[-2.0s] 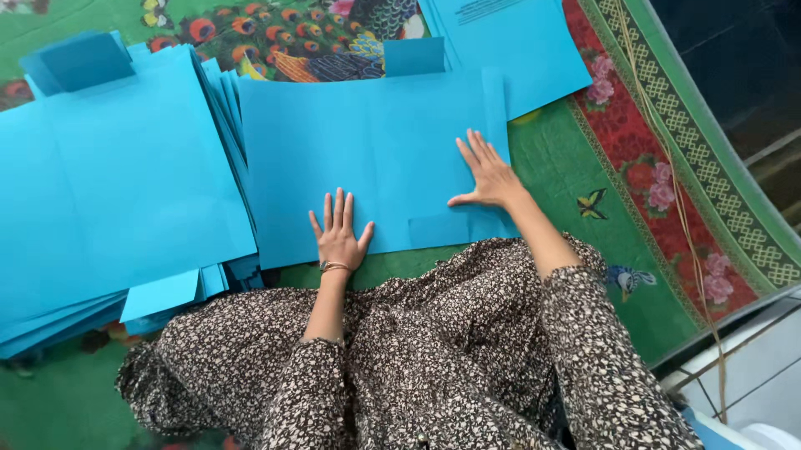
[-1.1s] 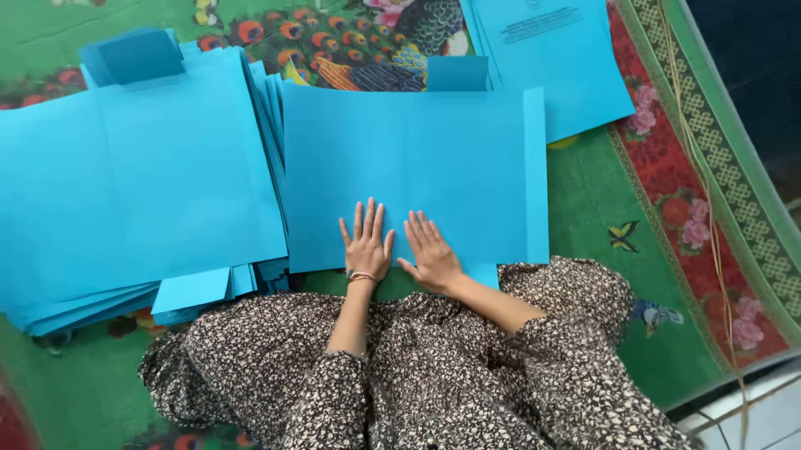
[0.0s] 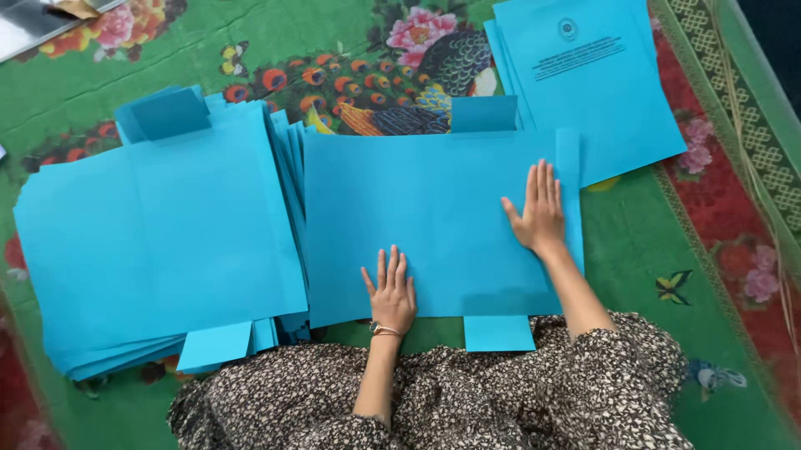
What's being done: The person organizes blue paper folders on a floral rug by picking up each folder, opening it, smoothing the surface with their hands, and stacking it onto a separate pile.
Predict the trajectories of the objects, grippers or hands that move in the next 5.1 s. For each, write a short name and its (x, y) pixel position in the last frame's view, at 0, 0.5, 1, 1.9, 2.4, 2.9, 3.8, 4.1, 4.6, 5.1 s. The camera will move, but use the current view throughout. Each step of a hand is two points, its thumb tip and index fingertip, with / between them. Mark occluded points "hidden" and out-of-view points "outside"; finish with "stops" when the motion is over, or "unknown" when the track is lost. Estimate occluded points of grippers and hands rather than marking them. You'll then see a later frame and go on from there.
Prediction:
blue paper folder: (438, 225) (434, 231) (435, 227) (439, 216) (513, 229) (412, 151) (224, 201) (214, 212) (173, 228) (170, 234)
left hand: (410, 278)/(405, 253) (464, 184)/(441, 155) (468, 259)/(442, 224) (448, 311)/(451, 302) (475, 310)/(473, 304) (376, 286)/(374, 291) (204, 308)/(197, 281) (164, 304)/(176, 297) (118, 322)/(50, 380) (191, 266)/(138, 268)
right hand: (501, 203)/(532, 168) (512, 190)/(549, 157) (513, 191)/(549, 158) (581, 255)/(590, 239) (670, 365)/(681, 329) (603, 339)/(623, 320) (313, 223)/(317, 207) (305, 229)/(312, 213) (316, 234)/(321, 221) (276, 255)/(293, 229)

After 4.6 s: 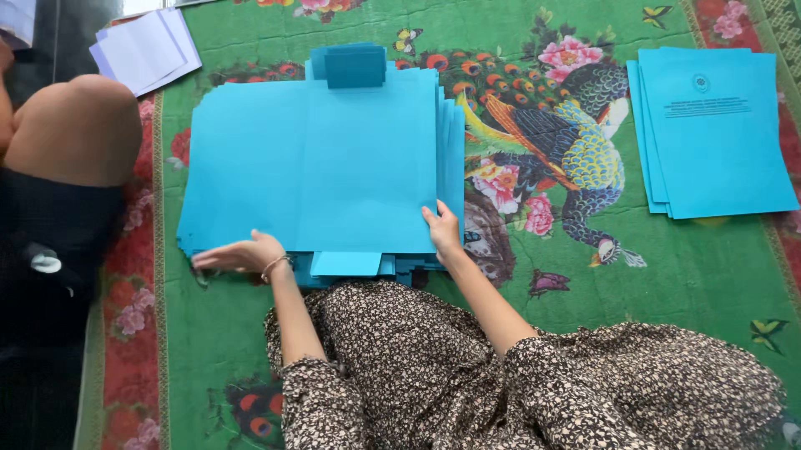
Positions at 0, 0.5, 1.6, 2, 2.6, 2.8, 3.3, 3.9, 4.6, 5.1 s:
blue paper folder: (716, 131) (716, 131) (716, 131) (716, 131) (716, 131) (716, 131) (730, 134) (717, 193) (692, 226) (668, 243)
left hand: (254, 229)/(195, 256) (341, 194)/(294, 183) (345, 185)/(292, 178) (401, 195)/(366, 183) (437, 213)/(407, 194) (439, 211)/(409, 192) stops
right hand: (432, 208)/(437, 198) (431, 201)/(450, 183) (641, 186)/(684, 168) (651, 218)/(682, 201) (646, 228)/(672, 215) (663, 219)/(689, 202) (671, 210)/(691, 197) (647, 259)/(654, 251) (680, 282)/(737, 293) (704, 311)/(726, 306)

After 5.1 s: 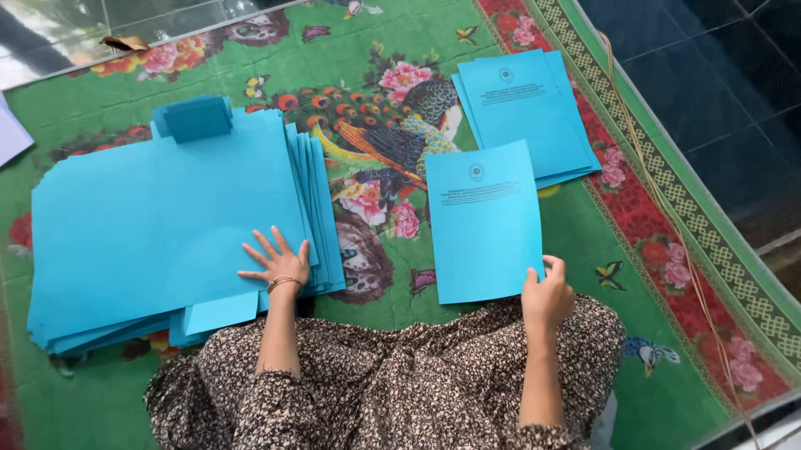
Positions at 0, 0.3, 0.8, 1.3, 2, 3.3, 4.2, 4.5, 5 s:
blue paper folder: (483, 222) (488, 222) (422, 228) (410, 233) (407, 235) (408, 235) (410, 233) (410, 229) (415, 217)
left hand: (307, 241)/(273, 228) (333, 246)/(296, 224) (335, 264)/(308, 230) (446, 283)/(426, 258) (424, 202)/(408, 180) (424, 303)/(406, 272) (420, 303)/(404, 272) (423, 303)/(406, 275) (410, 281)/(400, 253)
right hand: (531, 272)/(545, 264) (454, 281)/(453, 258) (402, 293)/(398, 268) (445, 263)/(460, 242) (442, 263)/(459, 244) (460, 202)/(488, 186) (478, 232)/(489, 199) (495, 277)/(501, 226) (479, 296)/(490, 242)

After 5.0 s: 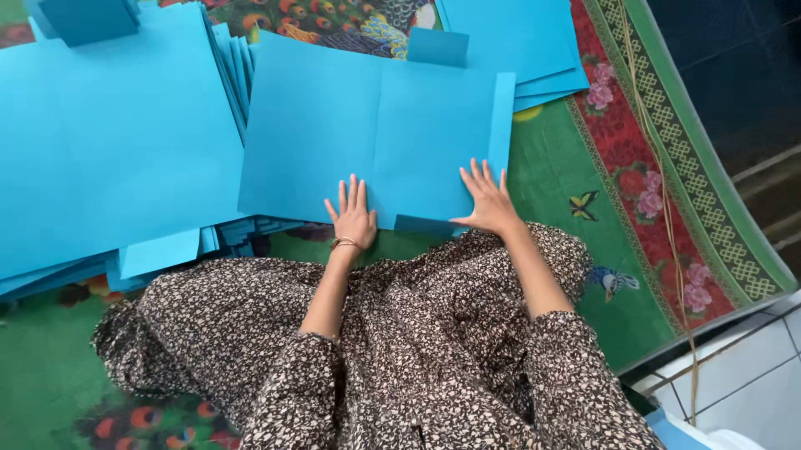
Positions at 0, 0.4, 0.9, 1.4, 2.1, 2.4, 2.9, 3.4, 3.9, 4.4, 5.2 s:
blue paper folder: (378, 140) (377, 143) (383, 145) (381, 144) (382, 143) (379, 145) (373, 144) (397, 105) (185, 92) (114, 156) (96, 148)
left hand: (375, 212)/(363, 182) (398, 259)/(374, 192) (398, 263)/(363, 201) (401, 266)/(361, 209) (416, 199)/(395, 164) (387, 171)/(366, 141) (358, 223)/(369, 241) (374, 204)/(338, 204) (187, 206)/(149, 214) (122, 247)/(94, 264) (311, 211)/(257, 184)
right hand: (447, 227)/(461, 169) (388, 252)/(377, 224) (387, 248)/(374, 218) (456, 173)/(475, 144) (443, 181)/(470, 151) (462, 177)/(485, 149) (501, 165)/(508, 154) (569, 162)/(574, 143) (373, 118)/(374, 105) (268, 144)/(276, 125) (446, 99)/(479, 66)

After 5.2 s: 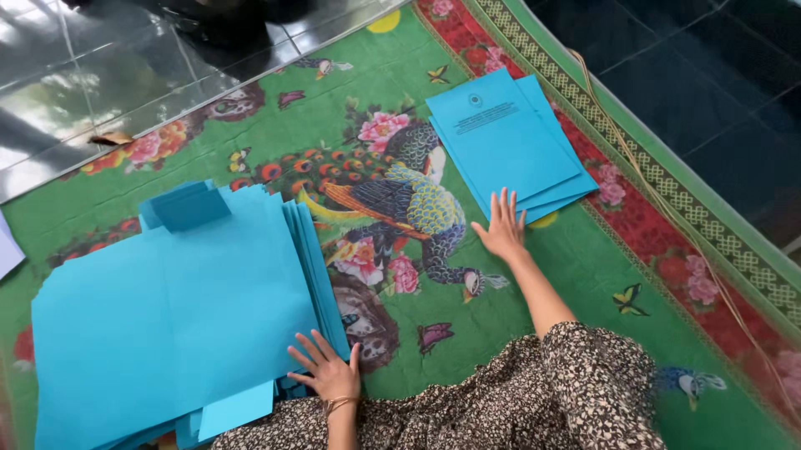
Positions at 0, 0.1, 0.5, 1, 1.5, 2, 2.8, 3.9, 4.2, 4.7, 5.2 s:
blue paper folder: (503, 138) (504, 137) (483, 208) (480, 242) (475, 259) (422, 273) (424, 271) (417, 283) stops
blue paper folder: (532, 153) (529, 151) (517, 221) (515, 249) (526, 248) stops
left hand: (360, 346)/(311, 330) (360, 340)/(313, 328) (360, 334)/(315, 326) (351, 343)/(297, 352) (362, 343)/(310, 346) (391, 347)/(323, 351) (430, 353)/(399, 325) (419, 370)/(391, 339) stops
right hand: (472, 223)/(496, 192) (476, 221)/(498, 197) (444, 307)/(463, 275) (503, 299)/(550, 277) (511, 302)/(526, 283) (398, 359)/(391, 325) (430, 318)/(440, 283) (448, 312)/(478, 281) (419, 245)/(434, 223) (412, 221)/(430, 193) (453, 281)/(488, 262)

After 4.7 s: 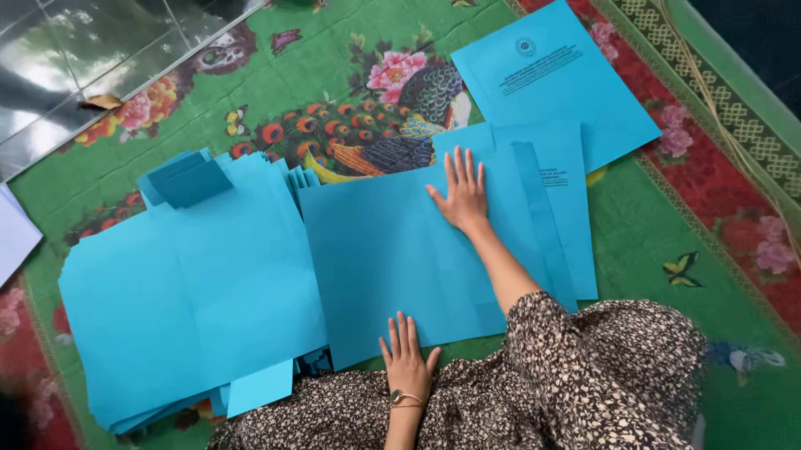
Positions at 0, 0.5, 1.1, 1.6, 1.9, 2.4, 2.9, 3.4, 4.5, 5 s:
blue paper folder: (432, 256) (432, 256) (428, 251) (403, 230) (408, 230) stops
left hand: (441, 348)/(411, 317) (437, 344)/(406, 314) (460, 329)/(413, 300) (459, 308)/(407, 283) (458, 307)/(407, 281) (436, 310)/(397, 284) (415, 302)/(393, 280) (488, 338)/(472, 304) (500, 345)/(475, 304) (502, 346)/(477, 308)
right hand: (428, 186)/(448, 152) (475, 255)/(515, 232) (499, 231)/(532, 204) (466, 151)/(493, 109) (494, 178)/(507, 147) (536, 279)/(542, 263) (524, 274)/(519, 277) (483, 355)/(472, 319) (474, 147)/(502, 112) (459, 255)/(471, 216)

